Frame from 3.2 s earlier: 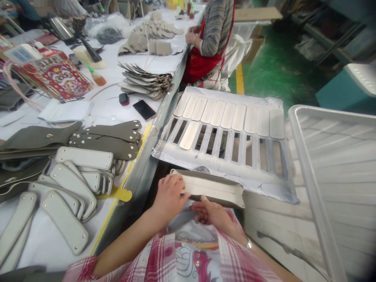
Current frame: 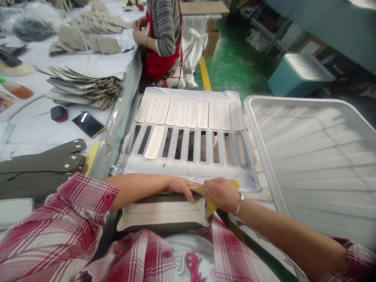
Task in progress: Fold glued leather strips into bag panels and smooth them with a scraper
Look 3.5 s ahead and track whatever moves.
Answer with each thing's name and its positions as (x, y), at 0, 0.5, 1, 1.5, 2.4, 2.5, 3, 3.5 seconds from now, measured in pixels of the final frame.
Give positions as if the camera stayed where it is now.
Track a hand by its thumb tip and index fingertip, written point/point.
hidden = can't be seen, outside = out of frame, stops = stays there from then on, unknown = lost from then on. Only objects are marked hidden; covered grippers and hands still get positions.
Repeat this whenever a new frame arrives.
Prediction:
olive bag with cream bottom: (163, 213) (162, 215) (164, 216) (167, 218) (173, 220) (171, 219) (154, 215) (153, 211)
yellow plastic scraper: (210, 199) (209, 201) (210, 205) (210, 214) (235, 254) (230, 249) (220, 238) hidden
left hand: (193, 204)/(207, 197) (192, 206)/(199, 206) (200, 195)/(198, 204) (201, 203)/(207, 201) (199, 238)/(201, 196) (196, 242)/(200, 196) (197, 227)/(204, 194) (188, 224)/(207, 197)
right hand: (202, 186)/(208, 191) (199, 189)/(205, 194) (199, 191)/(205, 195) (201, 196)/(206, 202) (224, 243)/(219, 236) (221, 240)/(218, 234) (213, 225)/(210, 226) unknown

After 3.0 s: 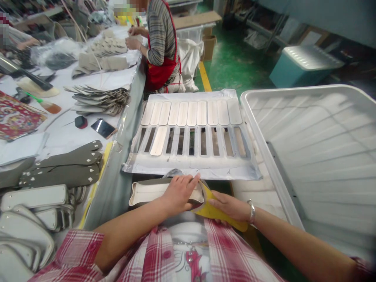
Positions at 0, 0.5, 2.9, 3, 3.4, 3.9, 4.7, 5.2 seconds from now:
olive bag with cream bottom: (159, 193) (157, 190) (158, 191) (154, 193) (167, 193) (159, 188) (158, 183) (166, 188)
yellow plastic scraper: (215, 210) hidden hidden hidden (163, 172) (140, 175) (139, 176) (152, 185)
left hand: (195, 204)/(199, 175) (188, 202)/(201, 175) (191, 196)/(193, 179) (175, 197)/(174, 177) (127, 190)/(137, 181) (130, 189)/(137, 175) (127, 185)/(142, 186) (131, 181)/(142, 176)

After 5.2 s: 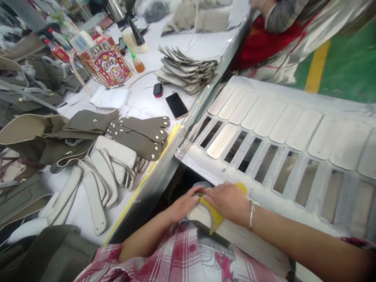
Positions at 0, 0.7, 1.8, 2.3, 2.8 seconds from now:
olive bag with cream bottom: (241, 239) (238, 246) (245, 244) (249, 246) (251, 247)
yellow plastic scraper: (216, 213) (209, 281) (181, 232) (190, 233) (192, 234)
left hand: (196, 195)/(204, 189) (193, 201)/(199, 194) (196, 195)/(206, 198) (205, 201)/(206, 198) (216, 204)/(207, 199)
right hand: (205, 196)/(209, 197) (206, 279)/(207, 268) (179, 229)/(176, 235) (187, 230)/(184, 235) (192, 234)/(188, 241)

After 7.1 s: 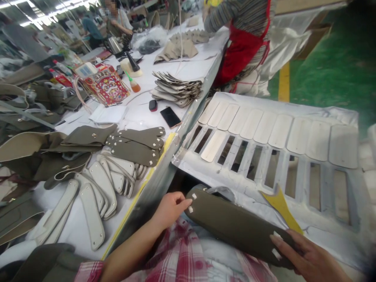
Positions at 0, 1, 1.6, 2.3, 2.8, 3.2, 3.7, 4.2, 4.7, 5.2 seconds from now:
olive base panel with white studs: (238, 225) (231, 224) (232, 227) (231, 223) (242, 232) (234, 225) (227, 222) (224, 219) (227, 217) (225, 220)
left hand: (191, 199)/(183, 207) (194, 205)/(180, 210) (277, 273)/(282, 233) (277, 265)/(284, 237) (202, 205)/(195, 192) (188, 199)/(183, 202) (189, 197)/(183, 200) (189, 198)/(183, 201) (189, 198)/(184, 201) (190, 201)/(185, 192)
right hand: (272, 234)/(280, 247) (289, 253)/(294, 264) (291, 253)/(298, 267) (293, 256)/(300, 268) (268, 240)/(276, 212) (194, 220)/(197, 192) (194, 217)/(197, 191) (193, 217)/(198, 191) (194, 215)/(198, 191) (192, 218)/(198, 191)

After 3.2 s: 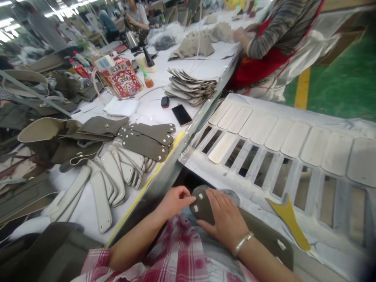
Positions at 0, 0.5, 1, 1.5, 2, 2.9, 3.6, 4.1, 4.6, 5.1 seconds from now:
olive bag with cream bottom: hidden hidden hidden hidden hidden hidden hidden (221, 198) (230, 202) hidden
olive base panel with white studs: (241, 229) (234, 225) (232, 221) (235, 219) (233, 223) (225, 216) (238, 227) (232, 222) (238, 227) (234, 226)
left hand: (195, 198)/(190, 200) (196, 196)/(190, 198) (197, 196)/(190, 199) (197, 196)/(191, 199) (197, 200)/(193, 190) (204, 221)/(216, 197) (222, 236)/(231, 208) (260, 259)/(264, 229) (275, 272)/(279, 238) (291, 280)/(289, 249)
right hand: (200, 219)/(205, 192) (199, 216)/(205, 191) (198, 215)/(206, 191) (200, 214)/(206, 191) (197, 216)/(205, 191) (227, 234)/(231, 206) (244, 251)/(250, 216) (272, 270)/(271, 230) (297, 264)/(283, 240) (292, 264)/(281, 240)

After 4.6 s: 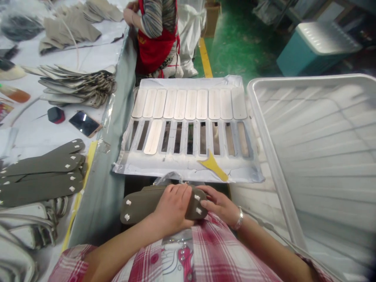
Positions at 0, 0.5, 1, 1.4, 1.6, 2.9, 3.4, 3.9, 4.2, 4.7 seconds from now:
olive base panel with white studs: (162, 205) (160, 206) (156, 207) (159, 205) (154, 206) (159, 209) stops
left hand: (195, 218)/(192, 191) (202, 216)/(199, 194) (121, 204)/(126, 193) (121, 208)/(126, 193) (117, 211)/(124, 194) (130, 224)/(130, 190) (196, 228)/(192, 190) (192, 226)/(191, 191) (194, 222)/(194, 191) (185, 230)/(182, 188)
right hand: (202, 203)/(197, 190) (201, 204)/(197, 191) (150, 223)/(141, 202) (129, 222)/(126, 193) (122, 219)/(123, 197) (183, 205)/(184, 184) (189, 206)/(190, 193) (198, 212)/(194, 194) (195, 221)/(196, 190) (205, 207)/(196, 197)

